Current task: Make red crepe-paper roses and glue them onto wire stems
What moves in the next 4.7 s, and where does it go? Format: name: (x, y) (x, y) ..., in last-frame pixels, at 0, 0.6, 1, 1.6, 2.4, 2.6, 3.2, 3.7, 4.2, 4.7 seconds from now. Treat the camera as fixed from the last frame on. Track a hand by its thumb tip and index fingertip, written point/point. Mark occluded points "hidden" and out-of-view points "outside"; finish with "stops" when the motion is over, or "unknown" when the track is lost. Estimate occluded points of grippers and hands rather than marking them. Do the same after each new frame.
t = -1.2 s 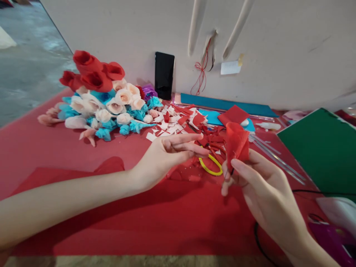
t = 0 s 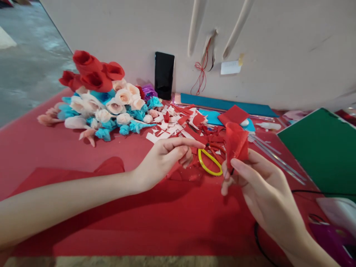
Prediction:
red crepe-paper rose: (236, 145) (235, 145) (232, 145) (226, 144) (203, 158) (199, 163) (193, 168) (196, 177) (194, 188) (194, 184)
left hand: (188, 146)/(205, 147) (196, 154)/(205, 144) (188, 152)/(197, 137) (194, 149)/(192, 152) (210, 179)/(210, 175) (212, 185)/(210, 176) (214, 191)/(211, 180) (207, 195)/(216, 179) (207, 193)/(213, 189) (207, 191)/(213, 185)
right hand: (232, 161)/(229, 166) (231, 161)/(226, 164) (229, 160)/(226, 165) (223, 155)/(221, 160) (207, 176)/(204, 172) (208, 179)/(205, 174) (213, 184)/(211, 181) (219, 187)/(215, 188) (218, 195)/(212, 199) (220, 192)/(215, 197)

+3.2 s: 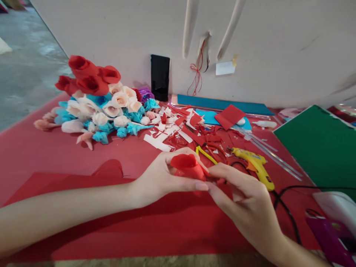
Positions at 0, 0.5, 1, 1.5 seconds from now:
red crepe-paper rose: (189, 167) (192, 176) (191, 187) (191, 183)
left hand: (209, 188)/(206, 178) (202, 193)/(211, 178) (203, 191)/(209, 188) (203, 189)/(209, 183)
right hand: (208, 183)/(206, 179) (215, 185)/(210, 186) (213, 193)/(208, 197) (216, 190)/(211, 195)

